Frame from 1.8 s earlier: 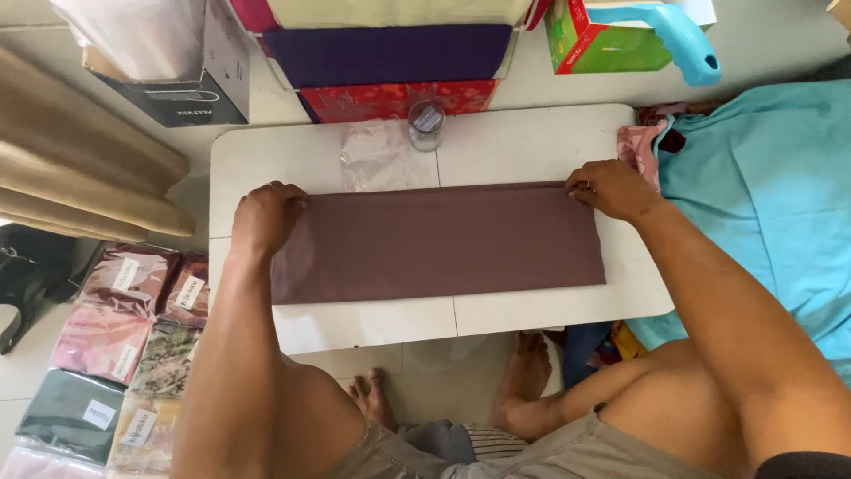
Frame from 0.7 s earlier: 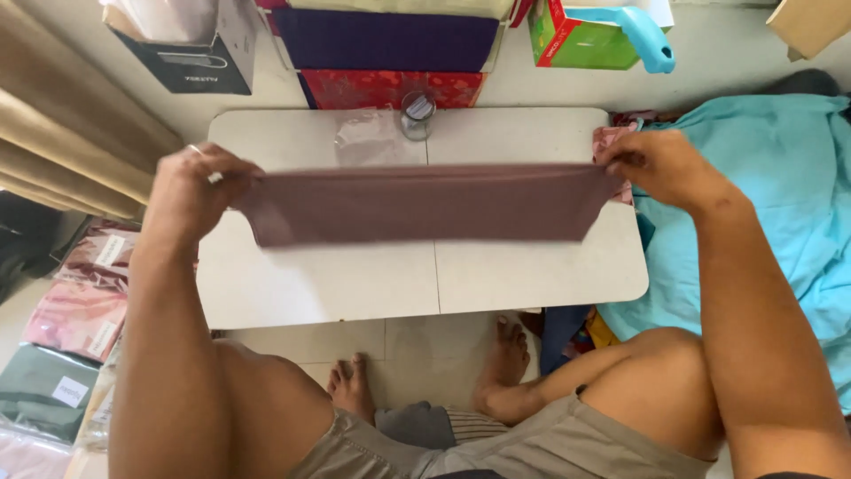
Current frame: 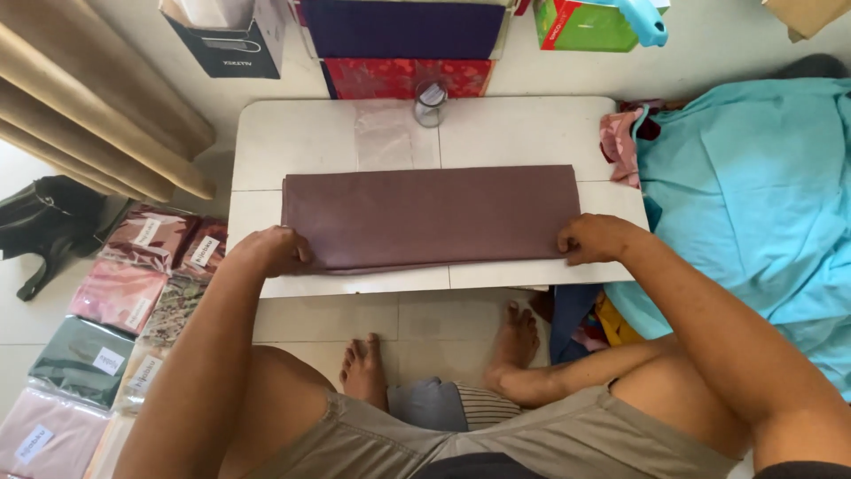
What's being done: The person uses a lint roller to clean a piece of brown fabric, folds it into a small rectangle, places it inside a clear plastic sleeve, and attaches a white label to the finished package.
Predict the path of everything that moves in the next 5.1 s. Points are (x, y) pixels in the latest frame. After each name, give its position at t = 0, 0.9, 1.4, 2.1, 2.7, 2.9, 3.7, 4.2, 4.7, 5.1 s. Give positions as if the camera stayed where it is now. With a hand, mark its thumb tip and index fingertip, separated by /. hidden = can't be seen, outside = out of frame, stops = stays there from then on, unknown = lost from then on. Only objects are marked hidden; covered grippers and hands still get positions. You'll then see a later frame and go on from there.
blue lint roller: (628, 9) (628, 9) outside (512, 185) (580, 181) (538, 181) (551, 166) (557, 192) (466, 222) (588, 229)
left hand: (301, 271)/(306, 265) (342, 236)/(341, 200) (333, 234)/(341, 205) (329, 243)/(334, 205) (328, 243)/(333, 204) (327, 242)/(332, 202) (327, 237)/(334, 202) (328, 240)/(335, 204) (310, 268)/(316, 232) (295, 271)/(302, 241)
right hand: (569, 261)/(567, 251) (579, 34)/outside outside (545, 186)/(527, 175) (615, 183)/(593, 167) (574, 184)/(552, 171) (577, 172)/(575, 163) (581, 189)/(580, 183) (496, 235)/(476, 217) (626, 239)/(604, 219)

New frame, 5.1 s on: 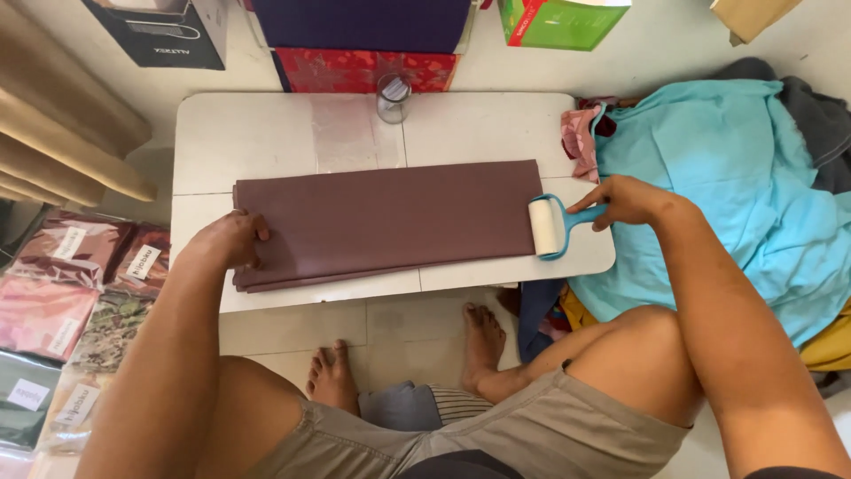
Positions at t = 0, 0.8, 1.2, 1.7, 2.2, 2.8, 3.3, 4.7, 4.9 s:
blue lint roller: (558, 222) (359, 233) (312, 242) (304, 218) (349, 182) (255, 190) (336, 194) (519, 184) (452, 202)
left hand: (253, 274)/(260, 240) (257, 212)/(258, 197) (248, 213)/(253, 196) (239, 219)/(244, 205) (229, 220)/(246, 205) (221, 204)/(237, 182) (256, 225)/(266, 202) (250, 222)/(260, 213) (255, 251)/(264, 217)
right hand: (595, 231)/(573, 212) (386, 233)/(367, 223) (333, 240)/(316, 236) (337, 220)/(319, 208) (378, 181)/(359, 172) (284, 186)/(259, 178) (374, 197)/(348, 184) (547, 184)/(542, 181) (481, 212)/(460, 194)

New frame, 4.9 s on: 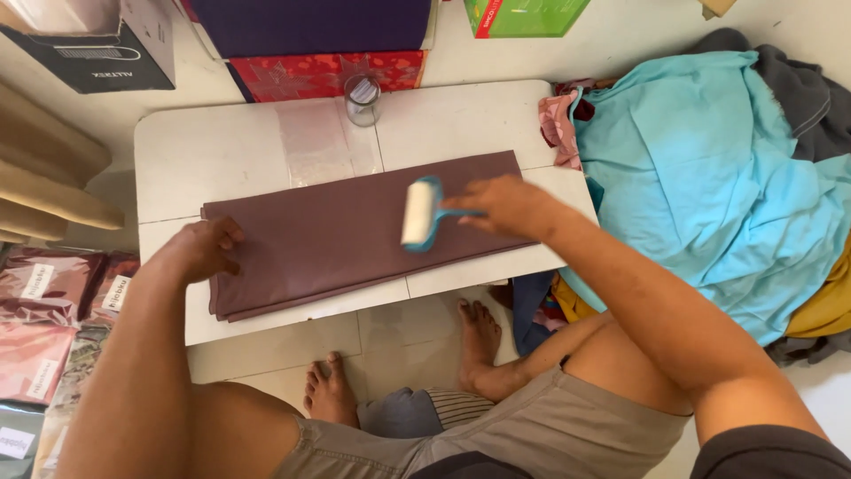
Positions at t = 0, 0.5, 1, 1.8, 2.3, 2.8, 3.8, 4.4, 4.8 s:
blue lint roller: (433, 213) (529, 215) (442, 230) (237, 283) (286, 212) (296, 211) (548, 30) outside outside
left hand: (229, 278)/(236, 240) (234, 298)/(230, 239) (233, 249)/(214, 223) (224, 228)/(225, 210) (195, 216)/(187, 199) (215, 241)/(214, 216) (258, 245)/(238, 212) (304, 221)/(270, 205) (311, 244)/(274, 216)
right hand: (465, 220)/(441, 203) (563, 220)/(537, 205) (471, 235)/(457, 225) (266, 283)/(237, 277) (307, 206)/(288, 203) (329, 209)/(299, 199) (576, 76)/(572, 30) outside (462, 222)/(471, 179)

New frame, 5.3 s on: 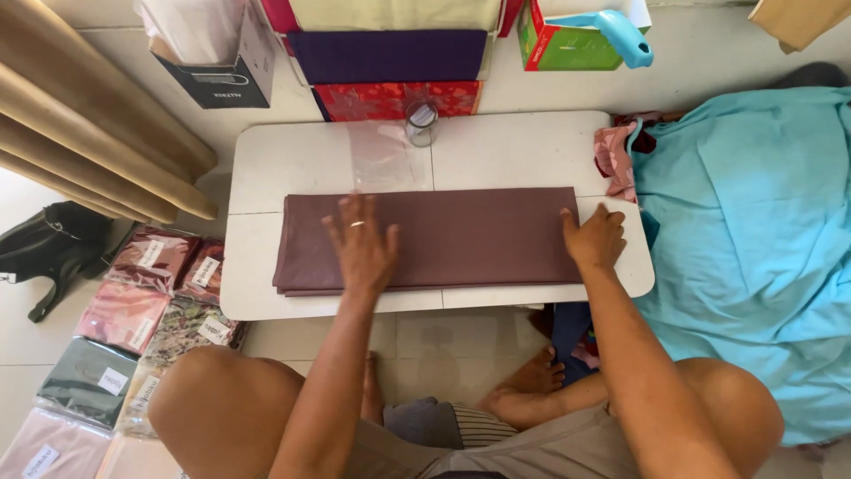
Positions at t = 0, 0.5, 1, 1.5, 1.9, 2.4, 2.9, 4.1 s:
brown fabric: (431, 239) (433, 244) (467, 235) (423, 251) (413, 250) (415, 234) (425, 229) (425, 229)
blue lint roller: (606, 27) (606, 27) (606, 27) (606, 27) (606, 27) (606, 27) (627, 8) (468, 175)
left hand: (394, 228)/(369, 197) (490, 221)/(455, 191) (507, 198)/(491, 179) (373, 208)/(375, 222) (368, 210)/(359, 190) (420, 256)/(397, 211) (393, 247)/(388, 224) (380, 293)/(369, 225)
right hand: (562, 212)/(600, 207) (565, 219)/(572, 219) (579, 164)/(581, 152) (389, 212)/(405, 199) (452, 236)/(469, 212) (436, 229)/(447, 189) (637, 22)/outside (484, 200)/(480, 181)

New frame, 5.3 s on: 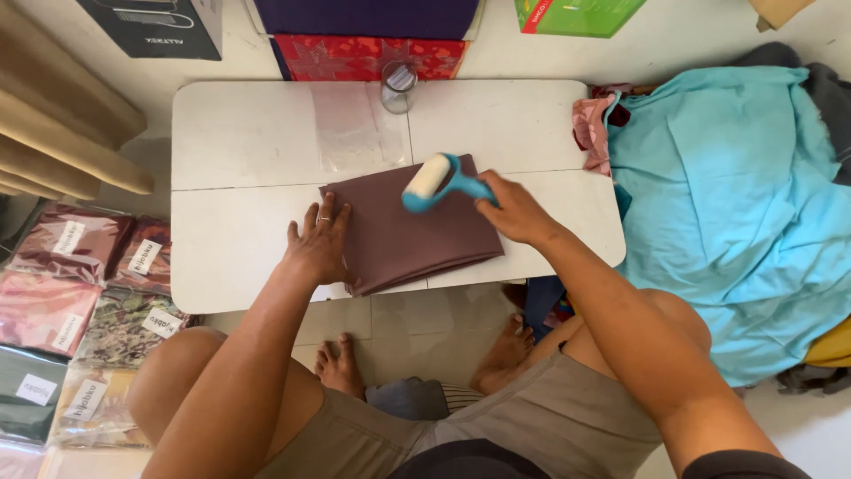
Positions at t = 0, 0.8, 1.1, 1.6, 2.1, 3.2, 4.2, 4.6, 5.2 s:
blue lint roller: (444, 184) (442, 189) (447, 178) (485, 204) (435, 249) (440, 217) (375, 193) (372, 179) (341, 197)
left hand: (355, 281)/(344, 206) (372, 267)/(350, 209) (386, 259)/(365, 204) (385, 270)/(362, 201) (383, 267)/(362, 201) (360, 270)/(343, 207) (332, 192)/(305, 152) (339, 190)/(316, 148) (322, 200)/(320, 184)
right hand: (480, 205)/(479, 187) (463, 164)/(479, 145) (476, 197)/(467, 165) (506, 218)/(504, 204) (468, 246)/(443, 236) (476, 222)/(452, 205) (389, 214)/(396, 197) (388, 195)/(393, 179) (367, 187)/(341, 177)

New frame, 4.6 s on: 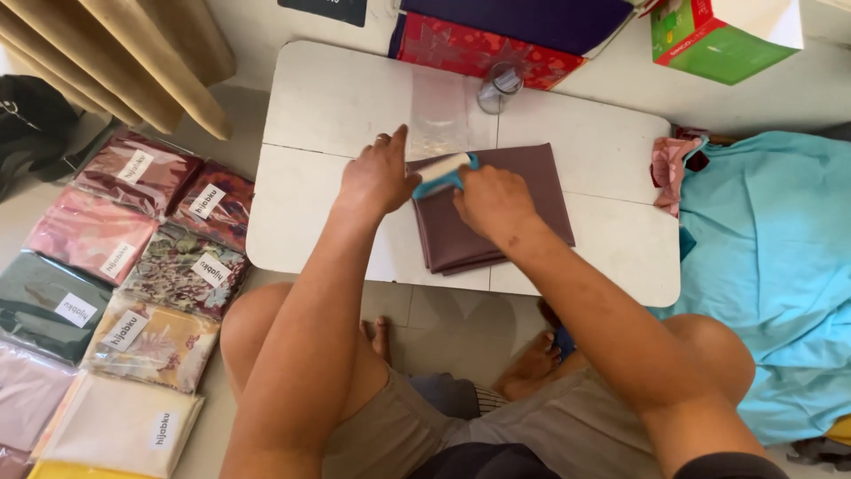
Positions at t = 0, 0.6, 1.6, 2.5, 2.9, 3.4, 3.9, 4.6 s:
blue lint roller: (445, 176) (415, 187) (541, 164) (559, 187) (520, 226) (578, 234) (559, 235) (458, 228)
left hand: (413, 181)/(398, 135) (392, 187)/(391, 171) (408, 215)/(419, 191) (426, 259)/(430, 221) (425, 264)/(429, 223) (426, 270)/(433, 225) (426, 262)/(429, 222) (392, 203)/(395, 173)
right hand: (463, 196)/(468, 180) (445, 184)/(422, 168) (571, 164)/(552, 150) (573, 209)/(578, 198) (551, 238)/(536, 217) (613, 242)/(591, 224) (593, 240)/(569, 223) (489, 235)/(475, 217)

